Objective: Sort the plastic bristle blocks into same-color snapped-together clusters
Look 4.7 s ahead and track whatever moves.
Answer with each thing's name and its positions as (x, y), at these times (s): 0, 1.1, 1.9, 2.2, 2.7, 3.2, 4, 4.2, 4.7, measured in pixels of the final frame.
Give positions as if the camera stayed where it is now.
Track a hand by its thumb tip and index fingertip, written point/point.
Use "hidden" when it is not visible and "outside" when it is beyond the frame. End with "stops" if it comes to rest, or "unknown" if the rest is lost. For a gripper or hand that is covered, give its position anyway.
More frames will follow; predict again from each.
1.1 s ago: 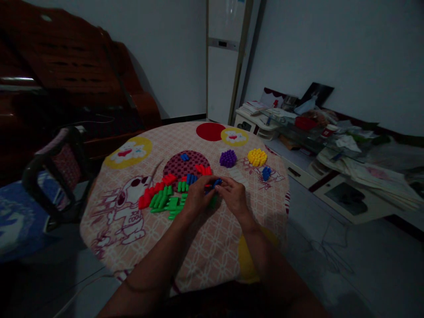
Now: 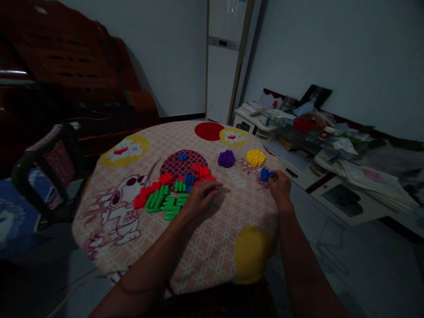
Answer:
blue bristle block: (188, 179) (208, 180) (270, 183) (270, 182) (269, 179) (267, 179) hidden hidden hidden
blue bristle block: (182, 156) (182, 156) (182, 156) (182, 156) (182, 156) hidden hidden hidden (230, 194)
left hand: (217, 191)/(222, 187) (205, 178)/(205, 177) (216, 186)/(214, 184) (215, 187)/(214, 184) (212, 184)/(212, 183) (185, 158)/(187, 149) (212, 189)/(213, 188) (213, 192)/(215, 186) (226, 197)/(229, 194)
right hand: (270, 178)/(270, 173) (223, 190)/(221, 179) (273, 185)/(270, 180) (275, 184)/(271, 178) (275, 180)/(272, 175) (247, 187)/(245, 188) (248, 186)/(245, 186) (248, 186)/(245, 187) (236, 191)/(234, 196)

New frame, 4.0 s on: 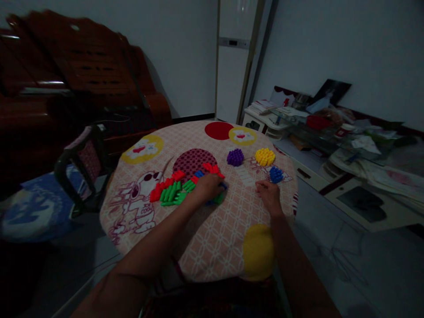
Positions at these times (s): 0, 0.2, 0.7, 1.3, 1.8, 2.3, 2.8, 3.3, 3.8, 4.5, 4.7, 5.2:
blue bristle block: hidden hidden (238, 191) (241, 192) (272, 172) hidden hidden hidden hidden hidden hidden hidden
blue bristle block: hidden hidden hidden hidden hidden (217, 191) (217, 191) (259, 176) (271, 170) hidden hidden hidden
blue bristle block: hidden hidden (200, 186) (200, 186) hidden hidden hidden hidden hidden (212, 178) (225, 182) (230, 186)
left hand: (221, 186)/(222, 185) (222, 189)/(224, 184) (234, 194)/(237, 192) (239, 194)/(238, 196) (224, 181)/(227, 179) (206, 173)/(208, 171) (204, 179)/(206, 178) (204, 181)/(207, 181) (201, 184)/(208, 183) (212, 182)/(212, 180) (224, 186)/(225, 185) (227, 189)/(232, 178)
right hand: (257, 185)/(254, 185) (257, 185)/(254, 185) (244, 189)/(243, 194) (246, 188)/(247, 189) (274, 168)/(272, 168) (272, 168)/(271, 169) (217, 193)/(220, 193) (261, 173)/(260, 177) (272, 174)/(273, 176) (237, 184)/(236, 185) (227, 186)/(225, 180) (232, 190)/(228, 185)

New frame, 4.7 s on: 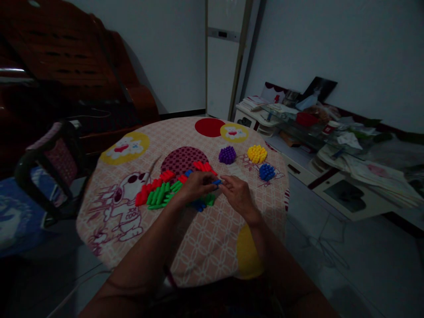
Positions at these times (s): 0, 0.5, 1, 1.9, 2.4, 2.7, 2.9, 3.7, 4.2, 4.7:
blue bristle block: (217, 182) (223, 186) (232, 179) hidden hidden hidden hidden hidden hidden hidden
blue bristle block: (188, 173) (188, 173) (188, 173) (194, 175) (201, 177) (222, 179) (229, 178) (260, 168) hidden hidden
blue bristle block: (199, 206) (199, 206) (199, 206) (199, 206) (199, 206) (199, 206) (199, 206) (199, 206) (208, 197) (234, 183)
left hand: (217, 186)/(217, 184) (219, 189)/(224, 178) (221, 184)/(223, 179) (192, 168)/(195, 165) (201, 174)/(200, 173) (221, 180)/(218, 178) (222, 181)/(221, 178) (198, 202)/(206, 196) (205, 196)/(206, 195) (219, 190)/(221, 187)
right hand: (220, 186)/(217, 180) (225, 189)/(220, 184) (237, 178)/(235, 176) (257, 163)/(258, 162) (228, 178)/(226, 179) (224, 179)/(222, 179) (233, 175)/(233, 176) (257, 170)/(259, 170) (216, 191)/(214, 193) (238, 182)/(237, 183)

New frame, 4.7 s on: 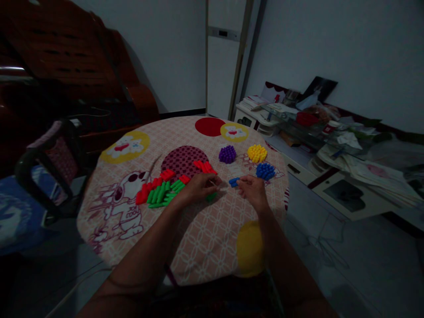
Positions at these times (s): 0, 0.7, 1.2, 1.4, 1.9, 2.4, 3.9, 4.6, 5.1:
red bristle block: (211, 174) (211, 174) (211, 174) (211, 174) (227, 174) (240, 170) stops
red bristle block: hidden hidden (207, 167) (207, 167) (211, 167) (210, 167) (245, 167) (243, 170) (242, 171)
red bristle block: hidden hidden (198, 164) (198, 164) (198, 164) hidden hidden (199, 164) (214, 165)
left hand: (219, 189)/(221, 186) (207, 177)/(208, 176) (188, 167)/(190, 166) (195, 170)/(198, 170) (199, 173)/(202, 173) (201, 168)/(203, 165) (204, 161)/(205, 156) (193, 169)/(199, 159) (213, 168)/(214, 169)
right hand: (238, 181)/(237, 182) (256, 164)/(259, 165) (233, 165)/(233, 168) (214, 170)/(215, 168) (227, 173)/(227, 174) (239, 171)/(239, 171) (245, 169)/(246, 171) (241, 175)/(240, 170) (244, 174)/(243, 168)

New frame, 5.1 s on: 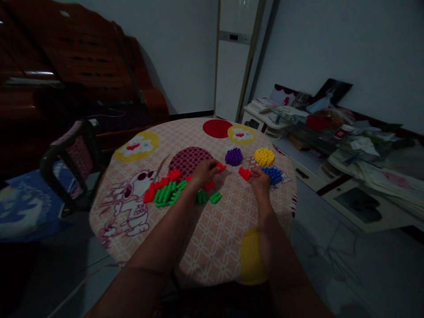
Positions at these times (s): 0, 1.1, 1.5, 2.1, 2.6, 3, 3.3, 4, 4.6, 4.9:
red bristle block: (221, 167) (254, 177) (252, 177) (248, 179) (249, 179) (249, 179) hidden hidden hidden hidden
red bristle block: (174, 175) (174, 175) (176, 174) (179, 173) (231, 172) (240, 173) (241, 173) (242, 172) (242, 173) hidden
red bristle block: (209, 185) (209, 185) (209, 185) (209, 185) (209, 185) (209, 185) (209, 185) (209, 185) (210, 183) (229, 172)
left hand: (219, 170)/(220, 171) (220, 167)/(222, 164) (198, 159)/(200, 156) (181, 177)/(179, 174) (232, 175)/(233, 171) (240, 182)/(240, 172) (239, 182)/(240, 172) (239, 181)/(237, 171) (210, 186)/(210, 182) (227, 176)/(231, 171)
right hand: (250, 177)/(249, 171) (248, 176)/(254, 174) (244, 176)/(250, 175) (253, 174)/(252, 176) (257, 174)/(253, 179) stops

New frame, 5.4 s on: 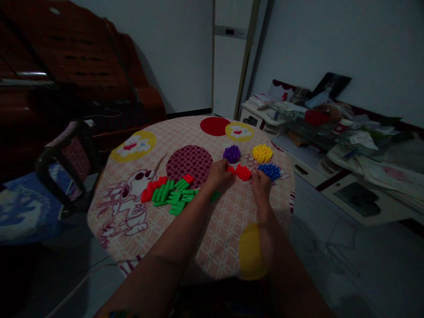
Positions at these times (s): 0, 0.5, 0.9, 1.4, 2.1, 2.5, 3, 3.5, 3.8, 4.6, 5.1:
red bristle block: (146, 195) (146, 195) (146, 195) (147, 196) (182, 177) (177, 176) (183, 177) (194, 178) (216, 185) (224, 181) (232, 175)
red bristle block: (162, 181) (162, 181) (162, 181) (162, 181) (192, 169) (196, 169) stops
red bristle block: (189, 178) (189, 178) (189, 178) (189, 178) (202, 173) (203, 174) (203, 174) (203, 175) hidden hidden hidden
bunch of green bristle blocks: (174, 194) (174, 194) (174, 194) (174, 194) (191, 196) stops
left hand: (230, 172)/(229, 169) (233, 177)/(234, 168) (228, 173)/(229, 163) (151, 183)/(147, 184) (185, 173)/(189, 165) (182, 171)/(182, 167) (187, 170)/(184, 172) (202, 171)/(200, 169) (223, 179)/(222, 171) (224, 173)/(222, 173) (231, 181)/(232, 174)
right hand: (255, 171)/(252, 179) (255, 171)/(251, 179) (255, 171)/(251, 178) (254, 172)/(251, 178) (254, 172)/(250, 176) (254, 172)/(250, 176) (253, 172)/(250, 177) (252, 172)/(248, 173) (224, 181)/(221, 182) (224, 181)/(227, 190) (232, 179)/(232, 185)

